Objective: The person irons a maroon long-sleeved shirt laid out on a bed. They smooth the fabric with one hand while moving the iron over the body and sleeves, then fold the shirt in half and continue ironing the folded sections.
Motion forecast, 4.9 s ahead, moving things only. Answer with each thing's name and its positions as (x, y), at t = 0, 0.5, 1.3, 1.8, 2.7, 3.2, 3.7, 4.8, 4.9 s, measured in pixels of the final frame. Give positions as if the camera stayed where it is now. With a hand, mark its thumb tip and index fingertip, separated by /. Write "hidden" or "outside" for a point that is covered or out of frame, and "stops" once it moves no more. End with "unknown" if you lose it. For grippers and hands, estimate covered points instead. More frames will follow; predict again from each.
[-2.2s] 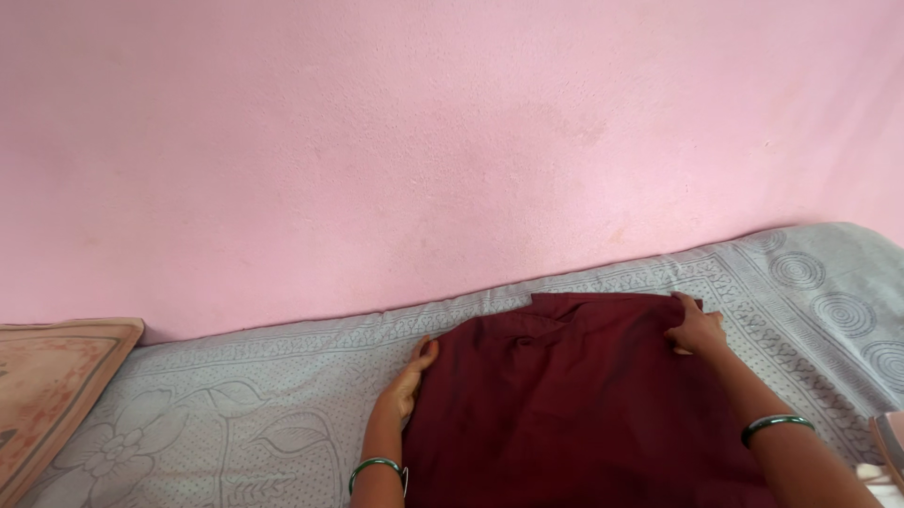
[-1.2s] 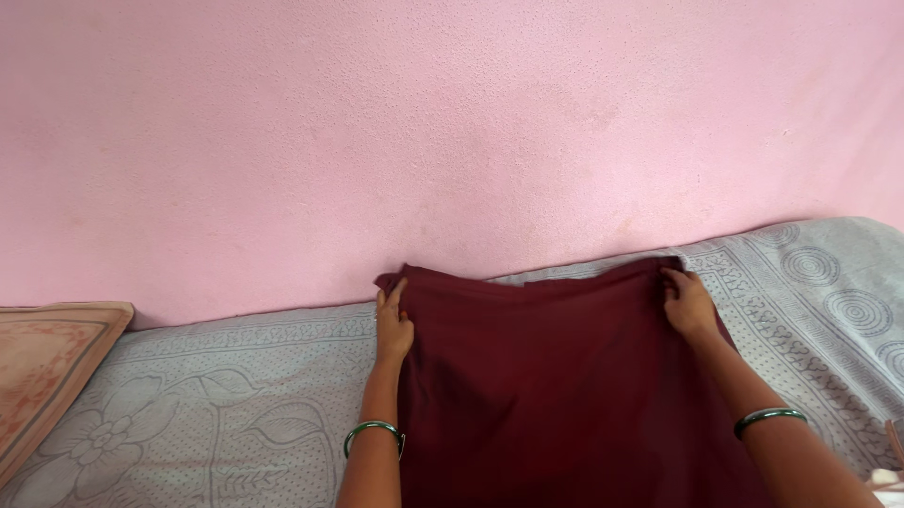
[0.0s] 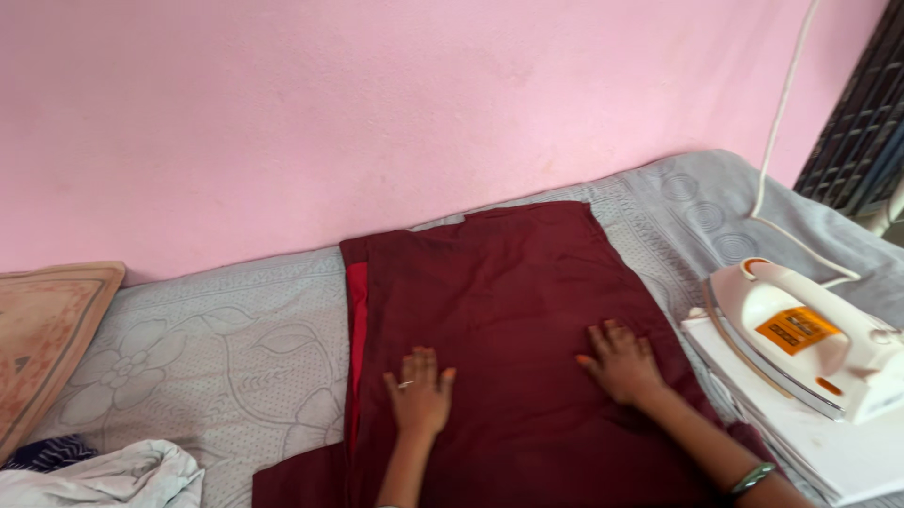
white and orange electric iron: (794, 339) (773, 339) (517, 322) (539, 386) (488, 324) (544, 411) (435, 320) (415, 342) (416, 341)
left hand: (455, 371)/(428, 349) (546, 443)/(531, 403) (552, 463)/(566, 440) (382, 352)/(366, 333) (382, 354)/(364, 335) (379, 354)/(361, 336) (361, 340)/(343, 325) (342, 349)/(332, 330) (335, 339)/(325, 322)
right hand: (582, 359)/(597, 326) (779, 305)/(802, 302) (504, 279)/(509, 276) (507, 349)/(511, 332) (461, 290)/(464, 283) (512, 360)/(515, 351) (411, 286)/(413, 280) (391, 303)/(394, 298) (390, 306)/(392, 299)

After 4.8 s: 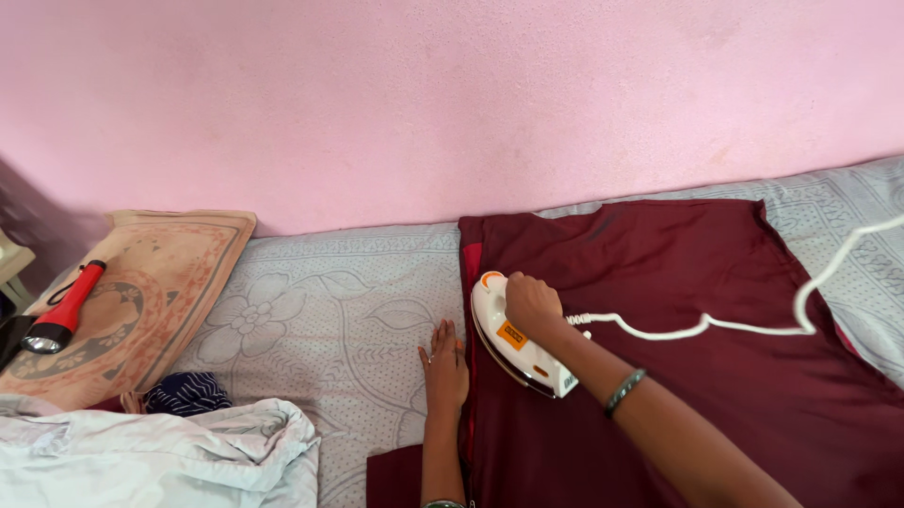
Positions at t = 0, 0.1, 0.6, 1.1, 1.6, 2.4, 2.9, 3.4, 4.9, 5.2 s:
white and orange electric iron: (518, 337) (520, 337) (599, 477) (705, 380) (727, 345) (806, 291) (808, 342) (830, 365) (770, 297) (777, 355)
left hand: (457, 342)/(447, 319) (453, 331)/(442, 310) (492, 338)/(479, 315) (504, 354)/(486, 329) (501, 357)/(485, 330) (498, 354)/(481, 327) (486, 352)/(480, 334) (484, 354)/(476, 335) (489, 350)/(479, 329) (486, 348)/(476, 327)
right hand: (518, 301)/(521, 295) (517, 303)/(519, 296) (591, 452)/(576, 417) (714, 339)/(710, 325) (725, 314)/(717, 297) (825, 253)/(829, 244) (817, 303)/(829, 302) (846, 318)/(872, 315) (779, 258)/(788, 256) (777, 312)/(788, 300)

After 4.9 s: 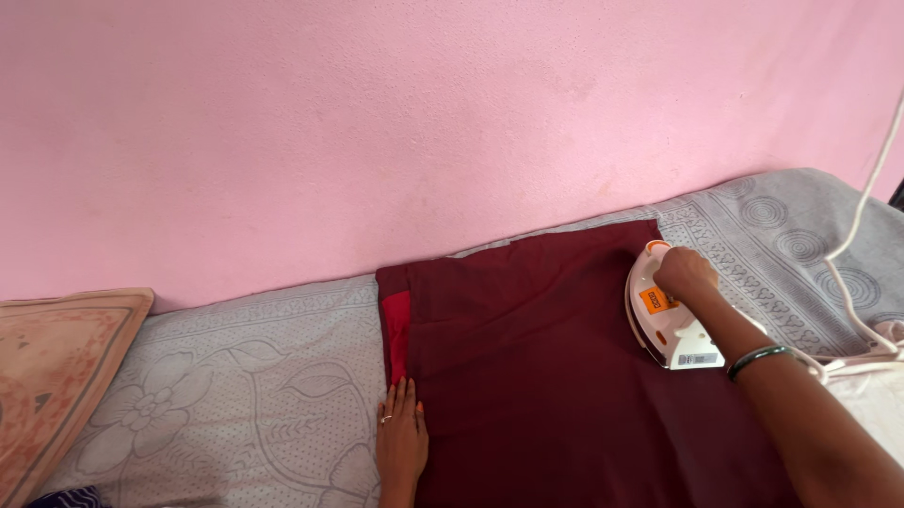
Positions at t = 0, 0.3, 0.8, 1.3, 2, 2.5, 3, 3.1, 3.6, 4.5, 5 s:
maroon shirt: (568, 391) (568, 391) (568, 391) (568, 391) (568, 391) (568, 391) (599, 419) (592, 416) (601, 451) (585, 439) (585, 439)
white and orange electric iron: (667, 310) (679, 365) (588, 367) (562, 427) outside outside outside outside outside outside (811, 409)
left hand: (419, 403)/(408, 382) (416, 401)/(405, 380) (416, 401)/(405, 380) (410, 405)/(399, 384) (410, 405)/(403, 381) (423, 416)/(394, 390) (422, 437)/(379, 405) (431, 445)/(388, 406) (430, 507)/(420, 462) outside/(642, 473) (657, 478)/(619, 431)
right hand: (667, 276)/(674, 272) (671, 326)/(678, 313) (583, 335)/(580, 316) (556, 405)/(534, 382) outside outside (774, 367)/(774, 345) (741, 390)/(741, 361) (801, 449)/(772, 414) outside (799, 361)/(825, 346)

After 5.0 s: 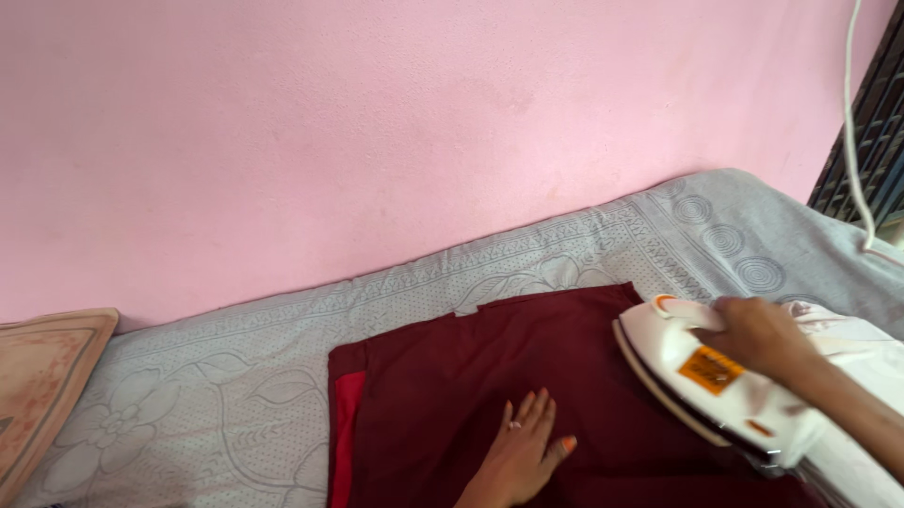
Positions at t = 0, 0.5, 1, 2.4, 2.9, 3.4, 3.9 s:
white and orange electric iron: (710, 378) (619, 352) (625, 353) (601, 370) (573, 334) (566, 374) (507, 334)
left hand: (571, 439)/(548, 404) (565, 446)/(529, 402) (478, 397)/(476, 395) (372, 350)/(362, 337) (370, 351)/(359, 340) (377, 350)/(378, 334) (360, 357)/(366, 333)
right hand: (699, 336)/(722, 323) (623, 305)/(634, 304) (621, 309)/(631, 304) (595, 330)/(611, 319) (559, 302)/(574, 293) (556, 339)/(565, 325) (499, 309)/(499, 292)

